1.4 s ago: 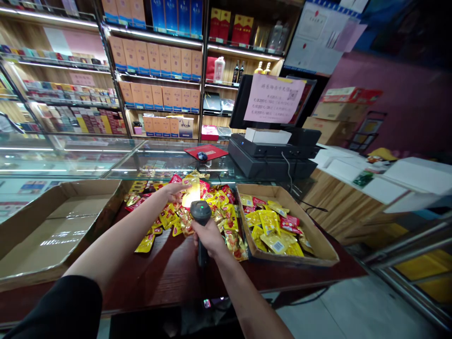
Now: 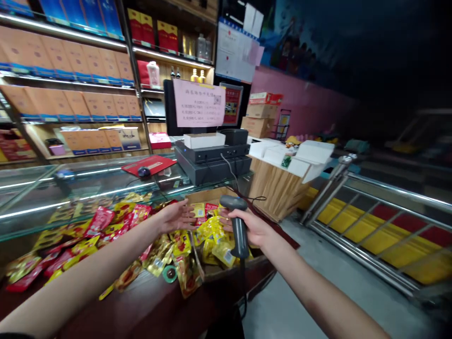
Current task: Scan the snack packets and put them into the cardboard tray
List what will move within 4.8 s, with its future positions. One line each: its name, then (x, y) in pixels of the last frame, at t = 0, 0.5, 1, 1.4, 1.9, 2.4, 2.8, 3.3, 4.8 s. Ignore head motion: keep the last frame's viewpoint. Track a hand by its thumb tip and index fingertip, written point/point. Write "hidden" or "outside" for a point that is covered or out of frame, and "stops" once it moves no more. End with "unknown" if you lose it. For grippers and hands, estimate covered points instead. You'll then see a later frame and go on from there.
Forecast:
black handheld barcode scanner: (237, 220) (151, 265) (138, 276) (133, 279) (133, 278) (136, 272) (131, 265) (125, 271) (147, 242)
small gold foil snack packet: hidden (70, 293) (70, 293) (70, 293) (58, 318) (89, 278) (99, 233) (106, 235) (96, 254)
left hand: (189, 201)/(195, 209) (82, 262)/(102, 260) (82, 283)/(102, 273) (97, 287)/(111, 282) (99, 286)/(102, 289) (116, 255)/(121, 258) (120, 218)/(120, 218) (127, 219)/(125, 218) (126, 232)/(126, 234)
right hand: (228, 216)/(224, 210) (137, 267)/(135, 262) (124, 281)/(125, 273) (121, 286)/(121, 279) (119, 291)/(119, 278) (122, 282)/(124, 268) (110, 276)/(121, 265) (102, 274)/(114, 274) (135, 242)/(135, 235)

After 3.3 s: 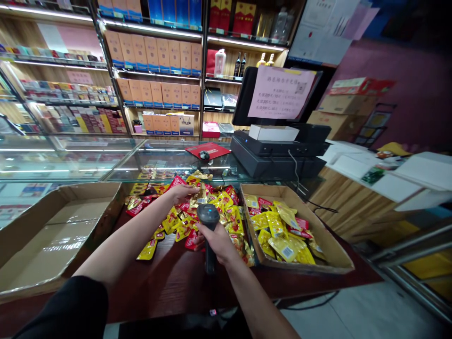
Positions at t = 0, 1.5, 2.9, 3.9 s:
black handheld barcode scanner: (209, 227) (221, 212) hidden (228, 250)
small gold foil snack packet: (199, 196) (202, 206) hidden hidden
left hand: (202, 190)/(198, 189) (205, 199)/(202, 201) (209, 194)/(216, 206) (187, 239)/(190, 232)
right hand: (197, 223)/(199, 227) (213, 209)/(212, 204) unknown

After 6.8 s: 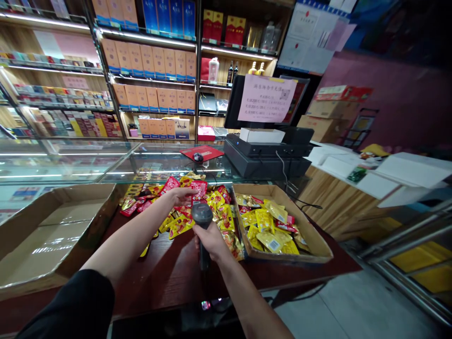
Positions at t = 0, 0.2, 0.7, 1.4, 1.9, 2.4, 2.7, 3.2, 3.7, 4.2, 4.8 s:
black handheld barcode scanner: (203, 225) (209, 221) (241, 212) (291, 197) (243, 216) (196, 234) (202, 238) (193, 236) (199, 229) stops
red snack packet: (198, 193) (198, 194) (221, 203) (243, 201) (258, 199) stops
yellow snack packet: hidden hidden hidden hidden (180, 227) (180, 227) (183, 231) (176, 238) (182, 228) (189, 203) (195, 195)
right hand: (192, 227)/(195, 232) (198, 222)/(200, 222) (234, 204)/(232, 200) (287, 189)/(285, 187) unknown

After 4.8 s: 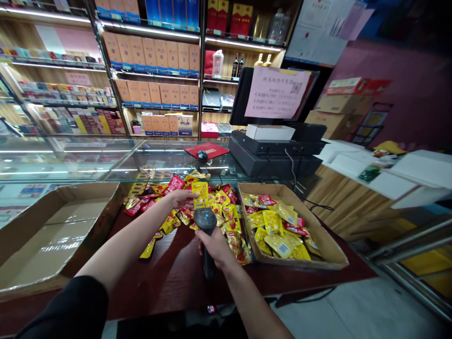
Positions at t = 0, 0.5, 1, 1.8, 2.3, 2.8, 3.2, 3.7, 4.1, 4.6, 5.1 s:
black handheld barcode scanner: (206, 232) (206, 232) (206, 231) (266, 213) (326, 202) (257, 208) (209, 212) (198, 212) (198, 218) (212, 219) (216, 216)
yellow snack packet: (200, 195) (199, 195) (212, 197) (238, 202) hidden hidden hidden hidden hidden hidden hidden
red snack packet: hidden hidden hidden hidden hidden hidden hidden (187, 211) (187, 214) (200, 219) (196, 217)
right hand: (195, 231)/(199, 234) (196, 232)/(199, 236) (196, 232)/(199, 236) (259, 209)/(254, 203) (319, 197)/(315, 192) unknown

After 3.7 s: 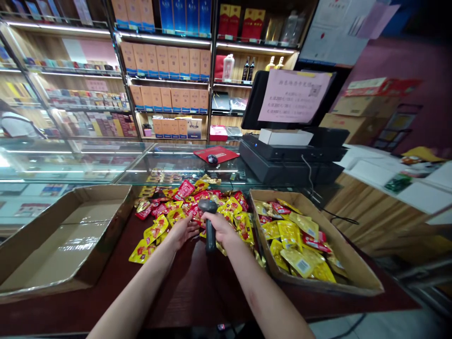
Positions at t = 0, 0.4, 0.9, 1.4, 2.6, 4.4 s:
black handheld barcode scanner: (209, 220) (210, 227) (224, 228) (229, 226) (215, 240) hidden
red snack packet: (197, 218) (198, 222) (211, 228) (208, 226) (208, 202) (260, 212)
left hand: (191, 214)/(195, 219) (197, 220)/(198, 216) (208, 219)/(205, 217) (211, 228)/(208, 222) (210, 201)/(205, 198) (253, 194)/(257, 202)
right hand: (202, 218)/(202, 217) (204, 226)/(201, 222) (219, 227)/(217, 224) (223, 226)/(221, 220) (204, 238)/(207, 242) unknown

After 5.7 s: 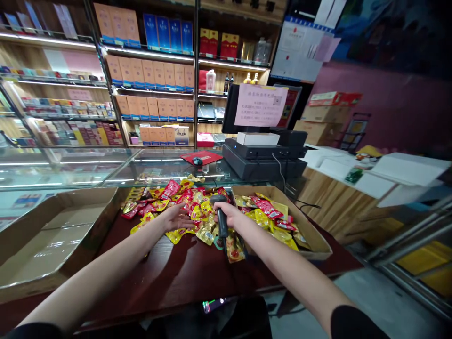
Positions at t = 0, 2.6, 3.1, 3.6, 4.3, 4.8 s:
black handheld barcode scanner: (221, 213) (199, 224) (197, 224) (204, 218) (271, 204) (295, 211)
yellow snack packet: (177, 233) (195, 194) (195, 195) (194, 198) (245, 198) (271, 209)
left hand: (187, 204)/(190, 210) (196, 195)/(193, 193) (196, 196)/(193, 194) (195, 196)/(192, 195) (238, 182)/(246, 191) (240, 185)/(244, 195)
right hand: (213, 210)/(216, 208) (188, 224)/(190, 228) (187, 223)/(189, 229) (195, 219)/(196, 219) (263, 200)/(259, 194) (287, 206)/(283, 201)

